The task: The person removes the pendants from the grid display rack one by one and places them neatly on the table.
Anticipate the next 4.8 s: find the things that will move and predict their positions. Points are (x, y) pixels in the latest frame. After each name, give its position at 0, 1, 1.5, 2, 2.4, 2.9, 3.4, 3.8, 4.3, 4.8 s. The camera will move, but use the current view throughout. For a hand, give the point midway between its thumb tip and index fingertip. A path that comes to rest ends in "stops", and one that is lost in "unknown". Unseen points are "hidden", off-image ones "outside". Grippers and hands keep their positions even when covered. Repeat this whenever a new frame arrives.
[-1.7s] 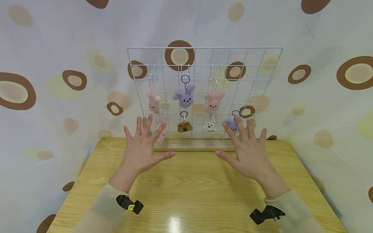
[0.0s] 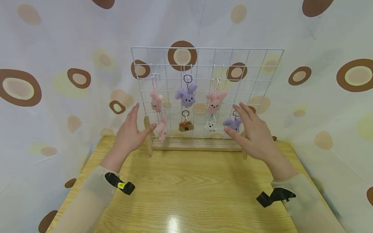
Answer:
pink plush bunny pendant: (215, 103) (215, 103) (215, 103) (215, 103) (215, 103) (212, 102) (211, 102) (207, 102) (211, 103) (217, 103)
left hand: (153, 113) (153, 118) (153, 118) (155, 120) (155, 122) stops
right hand: (232, 117) (234, 106) (233, 101) (230, 98) (230, 94) (225, 89) (222, 88) (220, 87) (220, 86) (223, 85)

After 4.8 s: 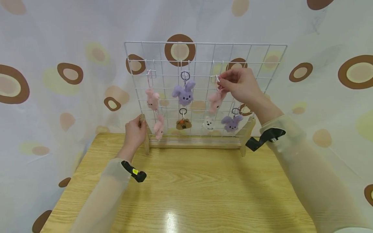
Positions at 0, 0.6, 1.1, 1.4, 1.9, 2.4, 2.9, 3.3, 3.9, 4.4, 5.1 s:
pink plush bunny pendant: (216, 102) (219, 104) (219, 108) (220, 114) (231, 124) (234, 133) (238, 144) (242, 153) (246, 162) (246, 168) (236, 166)
right hand: (222, 83) (224, 82) (224, 86) (228, 92) (239, 100) (243, 112) (245, 125) (249, 135) (253, 145) (250, 152) (241, 151)

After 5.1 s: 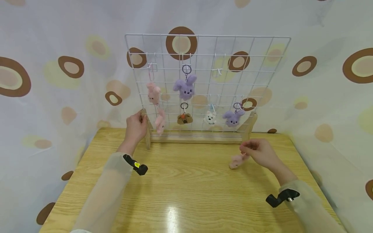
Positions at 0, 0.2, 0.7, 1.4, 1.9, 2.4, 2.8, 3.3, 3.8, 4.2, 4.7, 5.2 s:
pink plush bunny pendant: (237, 161) (236, 160) (232, 161) stops
right hand: (242, 147) (240, 144) (234, 142) (230, 142) (229, 143) (230, 142) (229, 141) (229, 135) (226, 125) (226, 118) (224, 105) (213, 98)

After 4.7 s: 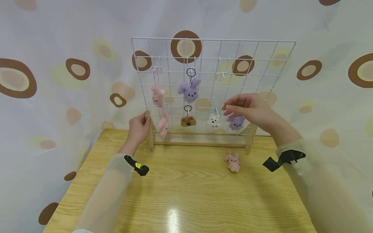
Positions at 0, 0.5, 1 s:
right hand: (228, 108) (217, 101) (203, 91)

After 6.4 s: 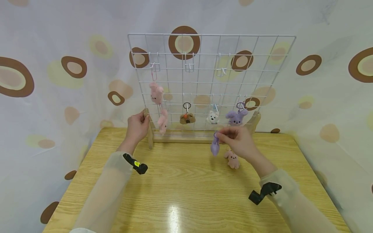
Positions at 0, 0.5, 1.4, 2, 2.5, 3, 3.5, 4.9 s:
purple plush bunny pendant: (215, 148) (216, 156) (217, 167) (213, 163) (215, 161) stops
right hand: (220, 135) (221, 142) (221, 153) (218, 147) (220, 144) (220, 143) (220, 143) (215, 128)

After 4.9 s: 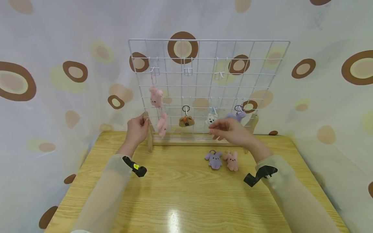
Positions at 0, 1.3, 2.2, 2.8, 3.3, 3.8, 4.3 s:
right hand: (213, 130) (198, 114) (188, 103) (182, 99) (178, 96) (171, 92) (165, 87)

